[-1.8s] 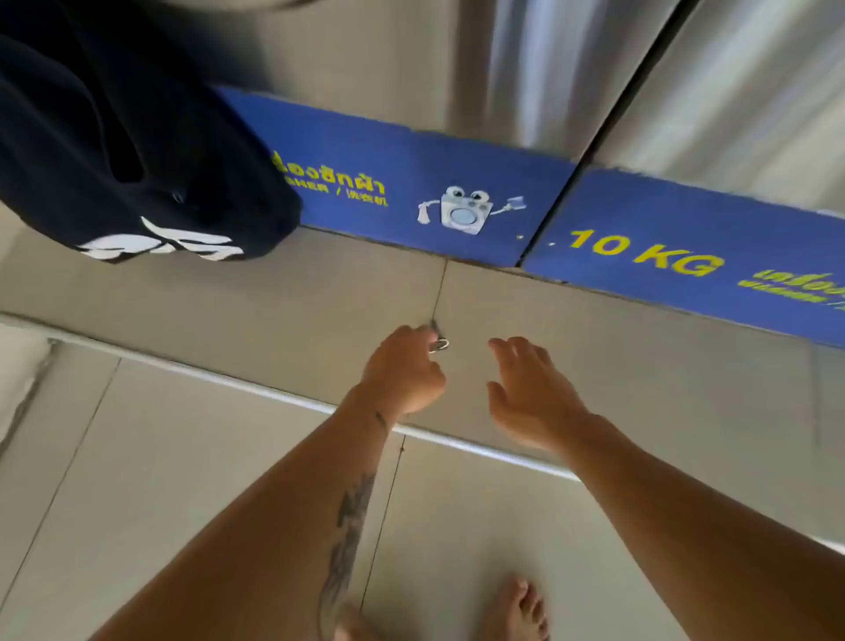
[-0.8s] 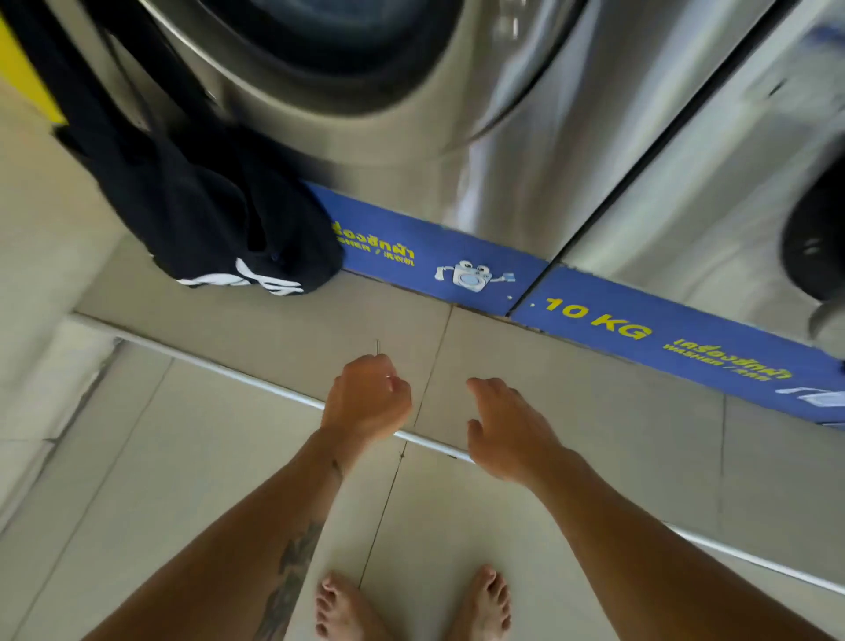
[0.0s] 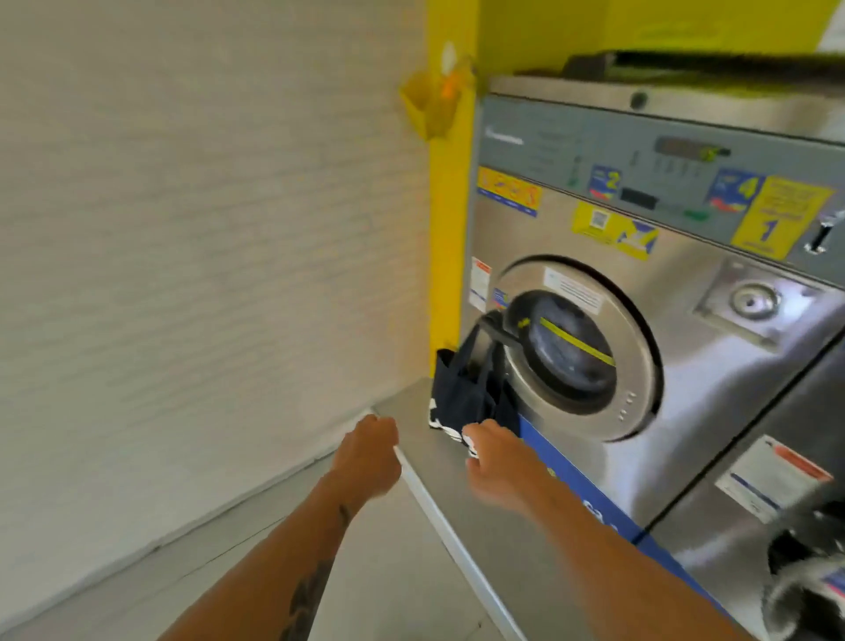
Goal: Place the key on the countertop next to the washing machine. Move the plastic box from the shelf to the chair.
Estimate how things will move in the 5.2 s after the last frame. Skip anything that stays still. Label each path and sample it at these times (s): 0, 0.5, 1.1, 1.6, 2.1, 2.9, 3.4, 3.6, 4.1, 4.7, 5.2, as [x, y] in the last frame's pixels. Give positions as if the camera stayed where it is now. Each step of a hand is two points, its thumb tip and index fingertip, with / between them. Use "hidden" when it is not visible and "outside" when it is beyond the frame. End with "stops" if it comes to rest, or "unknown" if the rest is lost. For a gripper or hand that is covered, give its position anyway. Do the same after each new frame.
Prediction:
left hand: [382, 445]/[394, 432] outside unknown
right hand: [478, 452]/[472, 441] [67, 558]/[68, 511] unknown

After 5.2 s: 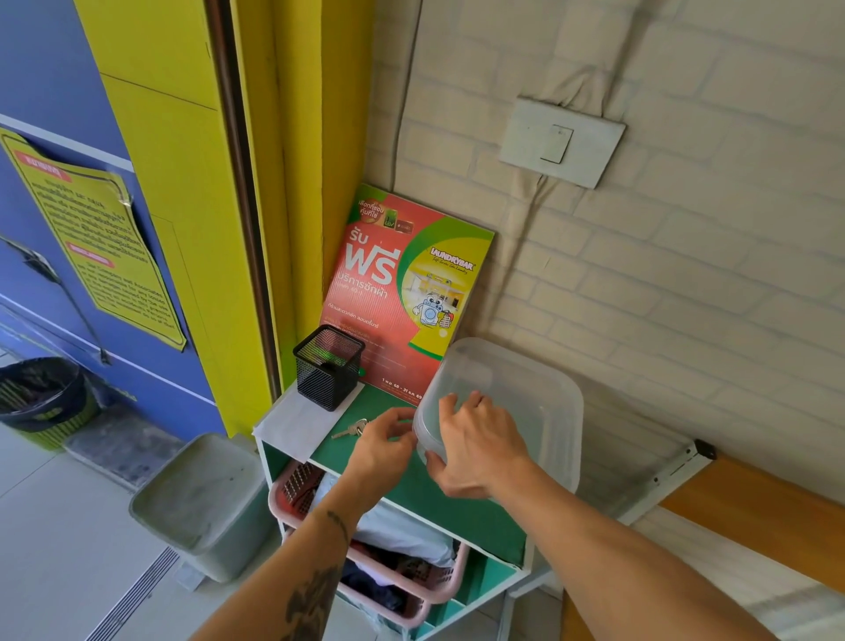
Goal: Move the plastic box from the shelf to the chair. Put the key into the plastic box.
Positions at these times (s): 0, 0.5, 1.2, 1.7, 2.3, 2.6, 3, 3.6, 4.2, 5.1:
clear plastic box lid: [500, 411] [500, 411] [503, 411] [516, 409] [701, 563] outside outside outside outside outside
left hand: [416, 437]/[425, 420] [415, 436]/[422, 421] [463, 386]/[456, 358] [500, 406]/[481, 360] [720, 602]/[677, 523] outside/[699, 628] outside outside [721, 631]/[725, 598] [389, 434]/[409, 405]
right hand: [433, 449]/[456, 387] [435, 427]/[461, 394] [544, 423]/[575, 385] [562, 426]/[591, 398] [786, 629]/[808, 590] outside outside outside [800, 625]/[781, 565] [497, 483]/[510, 440]

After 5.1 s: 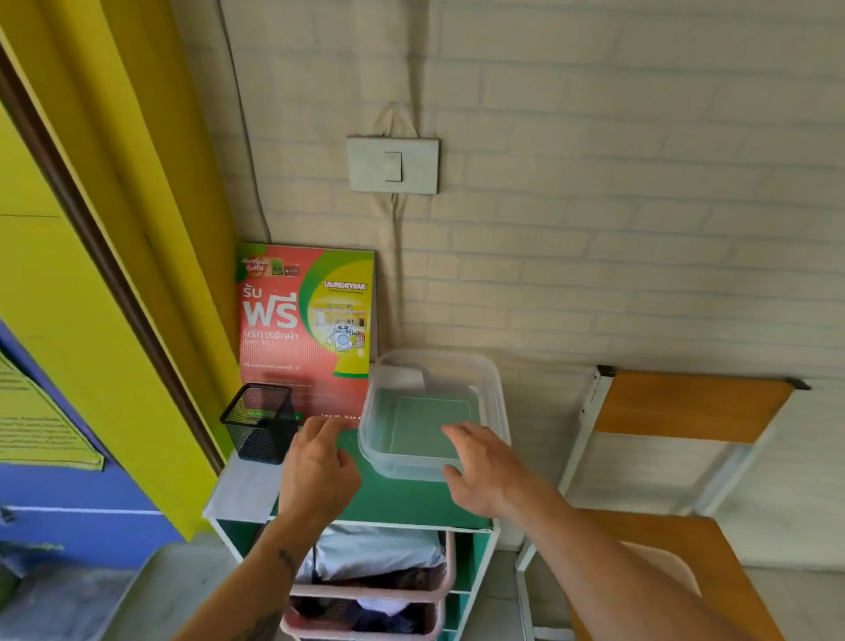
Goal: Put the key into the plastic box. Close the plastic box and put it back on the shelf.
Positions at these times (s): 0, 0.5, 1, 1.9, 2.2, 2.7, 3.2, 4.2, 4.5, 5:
metal keys on a ring: hidden hidden [348, 390] [420, 441] stops
clear plastic box lid: [647, 582] [647, 582] [647, 582] [647, 582] [647, 582] [647, 582] [647, 582] [724, 515] [699, 442] [496, 395]
left hand: [337, 460]/[347, 427] [330, 481]/[345, 450] [354, 393]/[367, 382] [405, 401]/[423, 395] [460, 400]/[478, 398] [659, 518]/[656, 501] [656, 613]/[626, 574] [680, 505]/[663, 466] [664, 439]/[639, 396] [449, 391]/[433, 360]
right hand: [444, 463]/[445, 423] [438, 469]/[440, 471] [442, 471]/[443, 474] [442, 466]/[439, 449] [530, 448]/[528, 416] [717, 566]/[712, 529] [697, 626]/[703, 591] [766, 519]/[762, 496] [744, 443]/[744, 417] [531, 389]/[540, 367]

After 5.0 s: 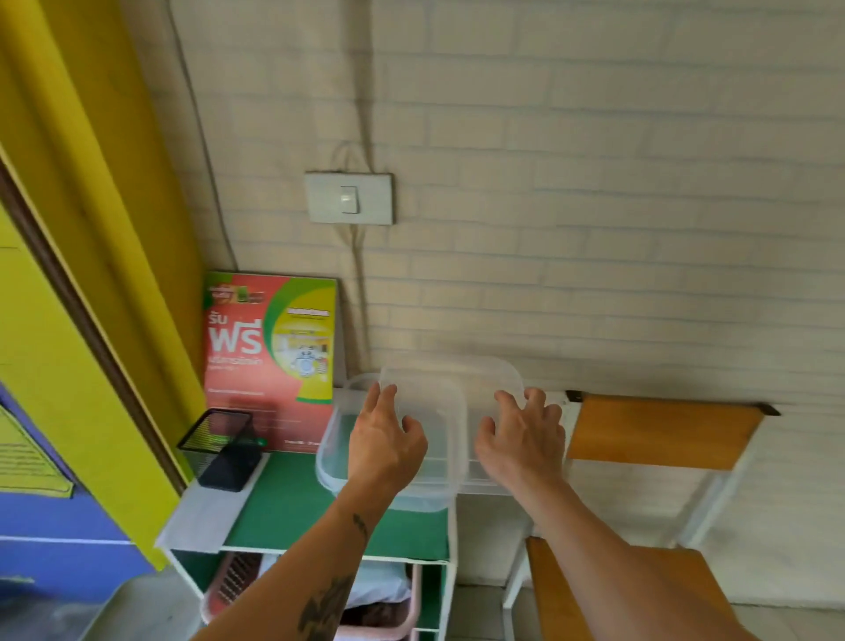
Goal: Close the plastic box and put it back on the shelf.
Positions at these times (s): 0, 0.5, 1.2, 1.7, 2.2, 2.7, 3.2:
clear plastic box lid: [452, 422] [391, 425] stops
left hand: [401, 417]/[389, 386] [356, 423]/[345, 393] [359, 429]/[347, 396] [360, 429]/[350, 397] [383, 423]/[380, 385] [386, 427]/[380, 391] [372, 416]/[367, 387]
right hand: [484, 416]/[497, 393] [412, 429]/[437, 409] [414, 426]/[439, 397] [422, 426]/[443, 399] [408, 420]/[426, 386] [407, 423]/[426, 386] [408, 408]/[428, 379]

